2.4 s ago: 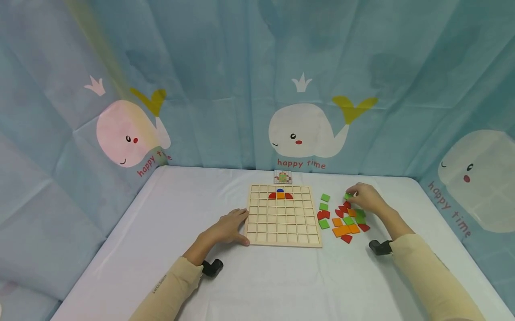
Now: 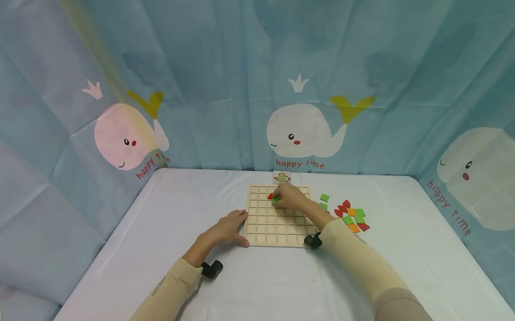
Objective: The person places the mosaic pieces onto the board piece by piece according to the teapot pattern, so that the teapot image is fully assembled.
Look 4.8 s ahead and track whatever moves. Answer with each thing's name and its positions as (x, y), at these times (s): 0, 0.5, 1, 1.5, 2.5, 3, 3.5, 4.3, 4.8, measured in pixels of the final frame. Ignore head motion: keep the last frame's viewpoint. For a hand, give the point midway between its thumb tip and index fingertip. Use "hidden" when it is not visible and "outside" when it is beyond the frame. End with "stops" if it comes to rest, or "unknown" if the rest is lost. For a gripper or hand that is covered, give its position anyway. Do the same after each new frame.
right hand: (269, 203) (264, 206) (265, 203) (274, 196) (306, 193) (317, 198) (320, 200) (317, 198) (311, 198)

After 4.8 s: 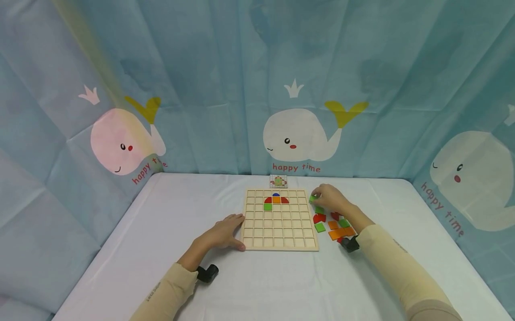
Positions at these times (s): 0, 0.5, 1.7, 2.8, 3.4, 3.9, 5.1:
green square tile: (313, 199) (304, 200) (278, 201) (275, 207) stops
right hand: (308, 201) (299, 202) (271, 206) (271, 209) (291, 201) (305, 205) (315, 211)

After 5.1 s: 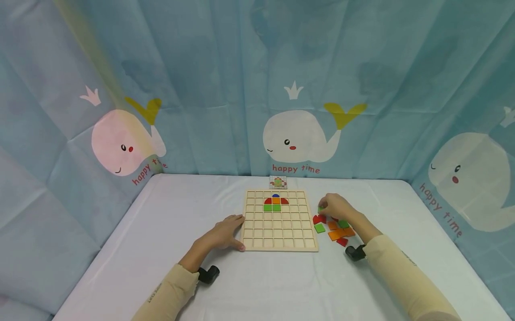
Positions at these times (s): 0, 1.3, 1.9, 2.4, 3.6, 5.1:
green square tile: (321, 211) (301, 203) (289, 203) (285, 207) stops
right hand: (315, 212) (293, 206) (281, 208) (278, 209) (290, 205) (344, 220)

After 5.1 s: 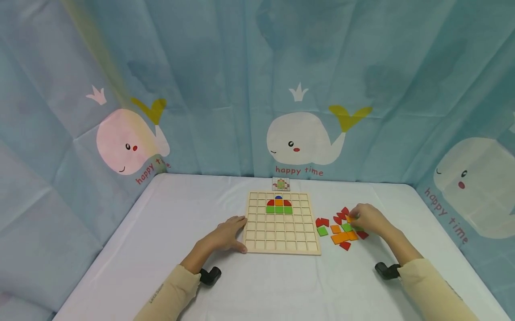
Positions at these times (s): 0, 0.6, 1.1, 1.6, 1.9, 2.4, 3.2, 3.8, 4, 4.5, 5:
orange square tile: (351, 219) (351, 220) (350, 219) (346, 216) (340, 214) (327, 211) (295, 206) (274, 215) (270, 216) stops
right hand: (347, 223) (347, 223) (346, 222) (340, 220) (334, 217) (321, 214) (288, 209) (266, 218) (264, 218) (264, 219) (272, 215)

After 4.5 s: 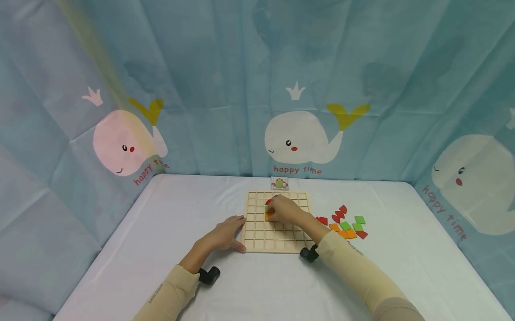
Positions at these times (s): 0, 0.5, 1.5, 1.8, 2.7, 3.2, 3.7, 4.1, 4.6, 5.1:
green square tile: (321, 230) (321, 230) (321, 230) (322, 230) (321, 229) (313, 224) (298, 217) (285, 216) (277, 215) (278, 216)
right hand: (262, 218) (270, 215) (311, 233) (315, 234) (316, 233) (308, 227) (292, 219) (278, 218) (271, 219) (272, 220)

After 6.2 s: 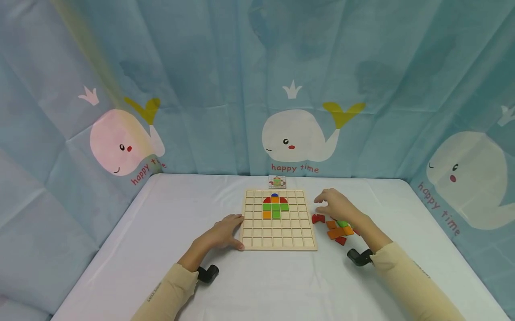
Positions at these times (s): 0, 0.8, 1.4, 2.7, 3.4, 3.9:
green square tile: (343, 224) (343, 224) (343, 221) (342, 220) (333, 213) (319, 210)
right hand: (311, 209) (336, 221) (339, 224) (338, 224) (328, 216) (314, 213)

